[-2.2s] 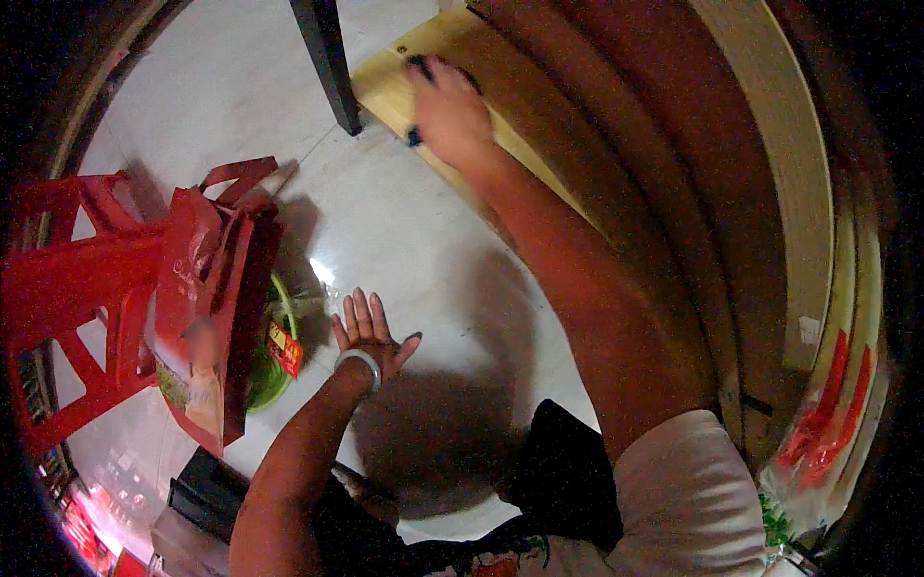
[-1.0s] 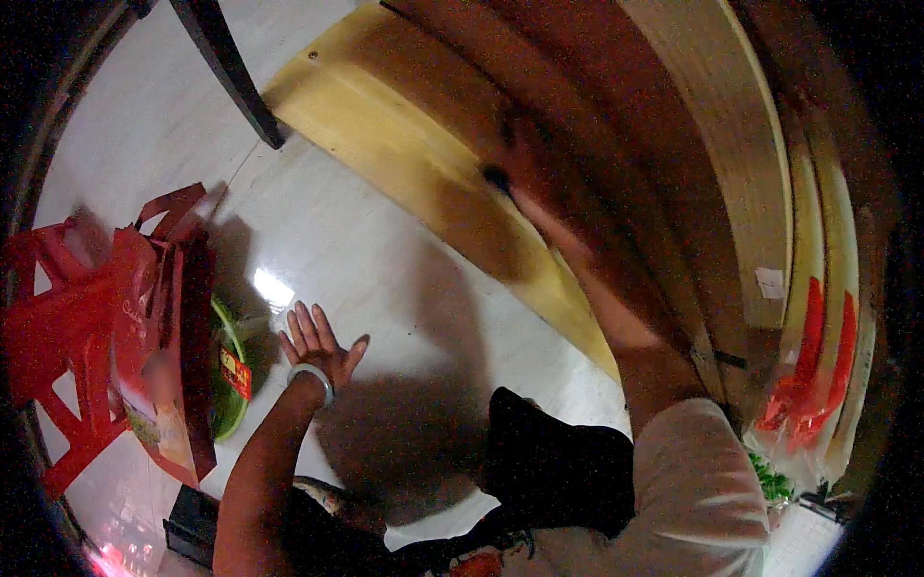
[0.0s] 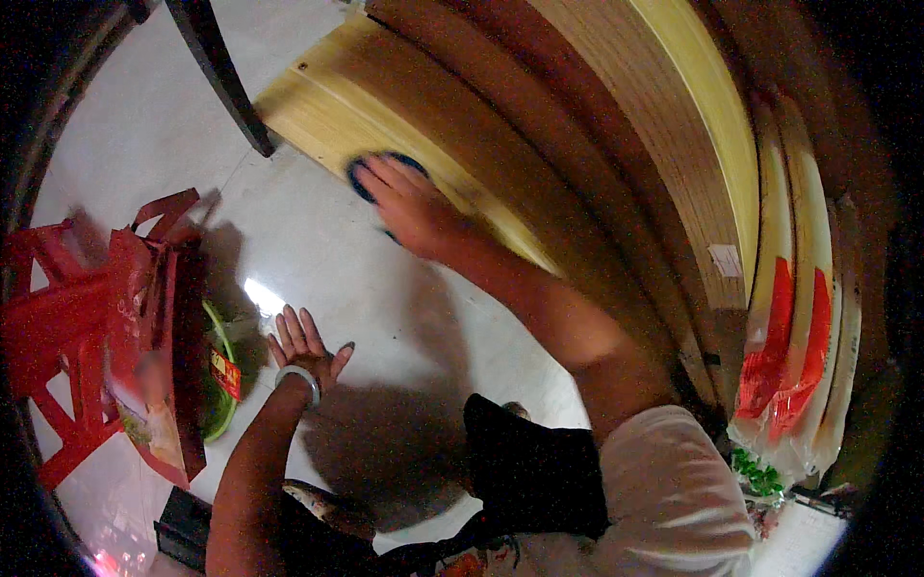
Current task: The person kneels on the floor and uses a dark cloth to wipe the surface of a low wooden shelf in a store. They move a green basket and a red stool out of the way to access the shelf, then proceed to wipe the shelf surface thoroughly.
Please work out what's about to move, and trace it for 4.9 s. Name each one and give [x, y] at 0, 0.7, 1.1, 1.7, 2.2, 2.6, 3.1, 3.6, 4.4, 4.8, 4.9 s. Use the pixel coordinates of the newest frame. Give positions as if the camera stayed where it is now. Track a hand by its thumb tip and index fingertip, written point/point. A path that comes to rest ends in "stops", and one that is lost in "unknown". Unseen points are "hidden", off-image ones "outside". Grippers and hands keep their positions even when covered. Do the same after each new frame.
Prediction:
dark blue cloth: [381, 173] [383, 120] [503, 265] [500, 173] [289, 113] [452, 255] [327, 179] [584, 351] [509, 294] [583, 350] [610, 376]
right hand: [387, 208]/[371, 173] [356, 141]/[356, 102] [497, 301]/[486, 268] [473, 177]/[501, 153] [287, 140]/[270, 110] [453, 275]/[437, 258] [349, 181]/[329, 132] [574, 364]/[585, 328] [469, 289]/[511, 245] [553, 337]/[555, 314] [584, 363]/[591, 345]

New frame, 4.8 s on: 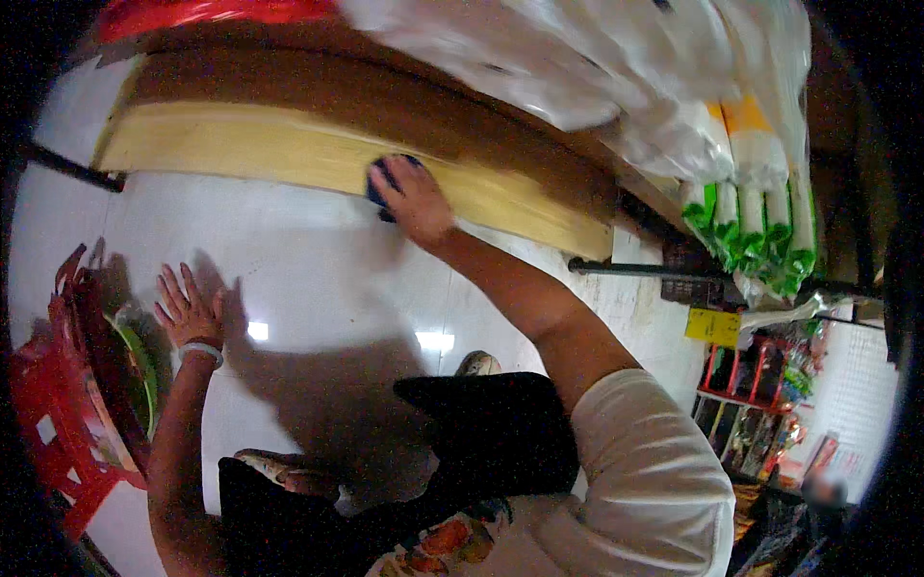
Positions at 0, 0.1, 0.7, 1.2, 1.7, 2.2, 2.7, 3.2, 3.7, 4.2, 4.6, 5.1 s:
dark blue cloth: [391, 182] [463, 201] [549, 228] [593, 253] [443, 167] [486, 186] [486, 186] [486, 186] [486, 186] [486, 173] [418, 128] [553, 187]
clear plastic wrapper scrap: [147, 313] [147, 313] [222, 302] [250, 309] [260, 323] [351, 286] [281, 288] [223, 290] [146, 349] hidden hidden hidden
left hand: [219, 297]/[182, 271] [218, 292]/[191, 268] [237, 305]/[236, 286] [250, 318]/[254, 303] [275, 316]/[268, 297] [281, 249]/[317, 246] [385, 317]/[388, 305] [212, 291]/[210, 286] [130, 365]/[125, 358] [204, 350]/[183, 297] [335, 359]/[336, 329] [337, 397]/[334, 368]
right hand: [395, 200]/[374, 173] [453, 212]/[444, 188] [547, 251]/[557, 217] [585, 266]/[587, 237] [444, 187]/[454, 151] [371, 299]/[363, 286] [393, 321]/[380, 313] [413, 329]/[400, 316] [414, 318]/[405, 314] [477, 205]/[479, 179] [436, 148]/[436, 128] [529, 167]/[530, 151]

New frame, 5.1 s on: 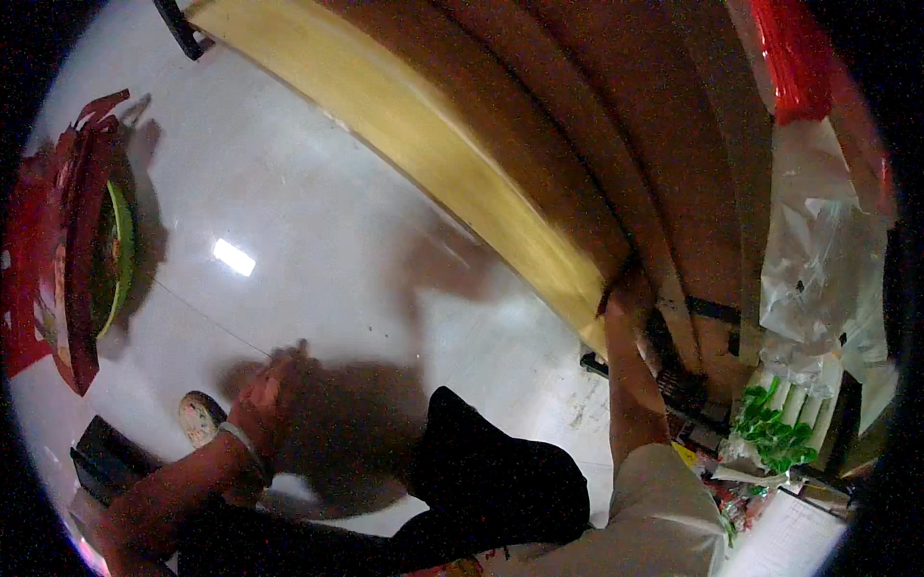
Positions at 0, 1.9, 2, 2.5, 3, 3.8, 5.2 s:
dark blue cloth: [615, 288] [496, 181] [532, 223] [569, 251] [642, 287] [521, 124] [610, 343]
left hand: [287, 400]/[296, 368] [319, 410]/[325, 389] [326, 408]/[334, 390] [322, 421]/[330, 398] [338, 410]/[347, 394] [324, 408]/[328, 400] [529, 264]/[524, 281]
right hand: [594, 250]/[602, 234] [449, 205]/[458, 166] [498, 248]/[509, 213] [521, 258]/[535, 232] [610, 275]/[624, 254] [486, 117]/[496, 92] [588, 291]/[560, 271]

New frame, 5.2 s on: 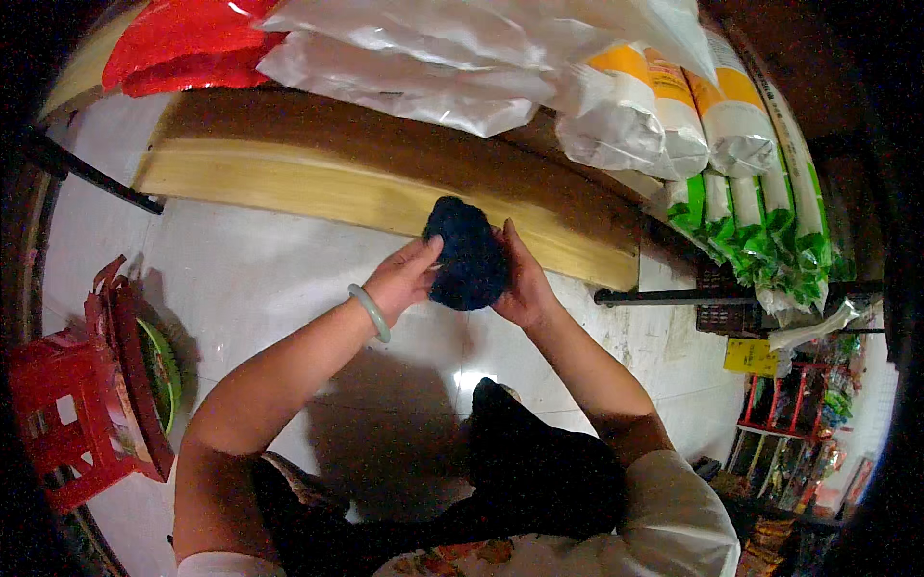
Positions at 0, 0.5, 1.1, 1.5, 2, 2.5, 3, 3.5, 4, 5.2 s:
dark blue cloth: [465, 255] [413, 254] [268, 155] [420, 164] [541, 226] [597, 247] hidden hidden hidden [579, 214]
left hand: [429, 234]/[443, 250] [442, 298]/[437, 275] [366, 374]/[373, 352] [371, 380]/[377, 368] [372, 359]/[378, 342] [375, 248]/[370, 206] [375, 244]/[361, 203] [364, 254]/[358, 207] [361, 253]/[357, 208] [369, 256]/[359, 209]
right hand: [500, 228]/[470, 225] [449, 231]/[416, 239] [232, 174]/[234, 148] [420, 184]/[416, 154] [568, 230]/[571, 212] [591, 260]/[596, 240] [556, 188]/[557, 166] [654, 216]/[658, 202] [607, 211]/[605, 193] [550, 228]/[554, 214]

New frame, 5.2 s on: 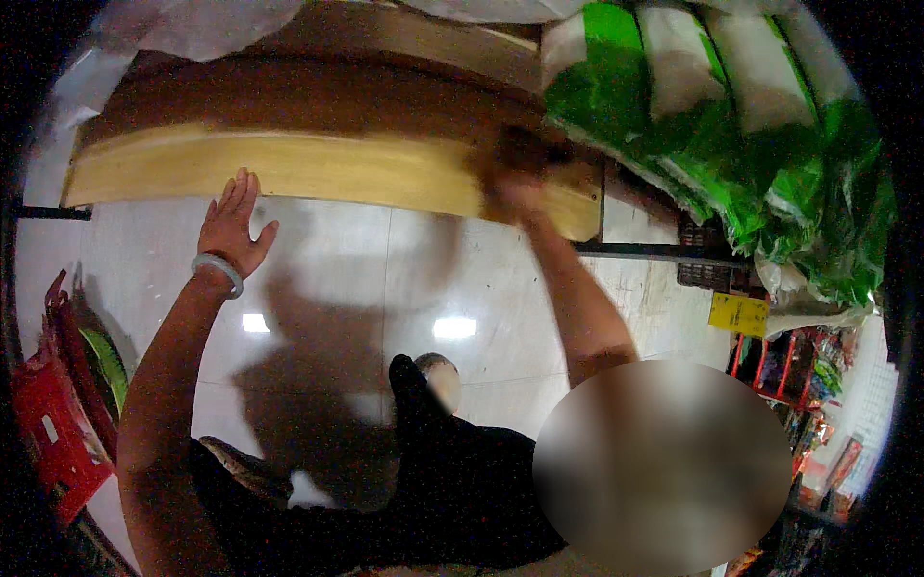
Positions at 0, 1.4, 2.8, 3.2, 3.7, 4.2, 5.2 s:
dark blue cloth: [525, 150] [386, 166] hidden [521, 144] [310, 150] [532, 173] [178, 153]
left hand: [267, 226]/[252, 176] [262, 226]/[251, 176] [200, 190]/[183, 163] [233, 182]/[206, 162] [217, 185]/[206, 151] [205, 198]/[206, 161] [292, 426]/[297, 410]
right hand: [489, 168]/[496, 152] [392, 169]/[387, 156] [273, 92]/[267, 79] [447, 106]/[441, 87] [324, 167]/[302, 149] [539, 176]/[545, 163] [178, 169]/[164, 148]

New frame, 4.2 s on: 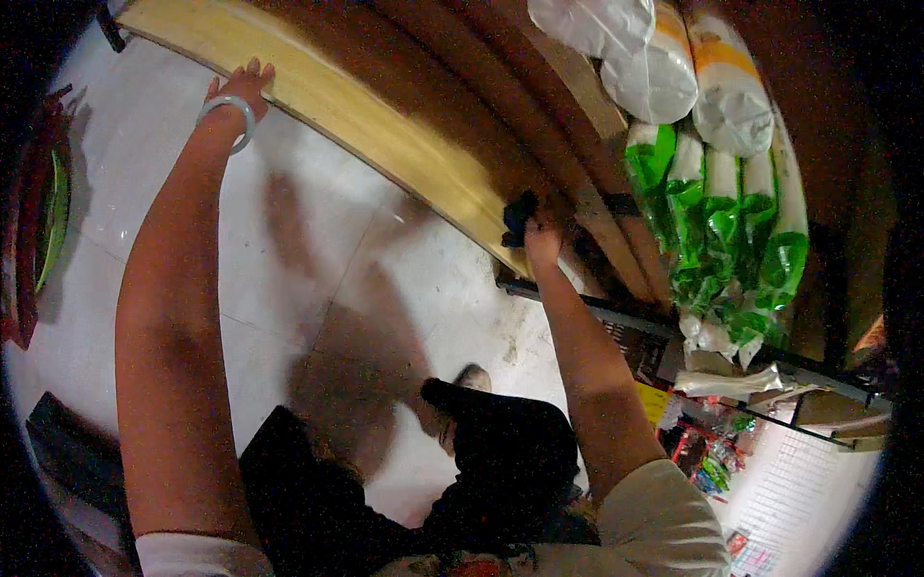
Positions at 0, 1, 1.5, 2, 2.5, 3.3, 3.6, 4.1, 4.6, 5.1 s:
dark blue cloth: [518, 218] [263, 45] [449, 195] [464, 164] [565, 216] [525, 264] [588, 230] [579, 234] [545, 272] [547, 269]
left hand: [253, 100]/[270, 70] [240, 354]/[247, 341] [249, 296]/[268, 276] [258, 309]/[277, 291] [276, 327]/[295, 313] [284, 328]/[303, 315] [289, 327]/[310, 314] [298, 329]/[318, 318] [297, 336]/[320, 325] [291, 337]/[311, 327]
right hand: [524, 222]/[532, 215] [254, 58]/[254, 32] [451, 221]/[441, 198] [453, 183]/[465, 158] [554, 199]/[563, 189] [530, 259]/[544, 247] [569, 233]/[581, 224] [574, 233]/[576, 224] [533, 280]/[546, 266] [533, 277]/[557, 257]

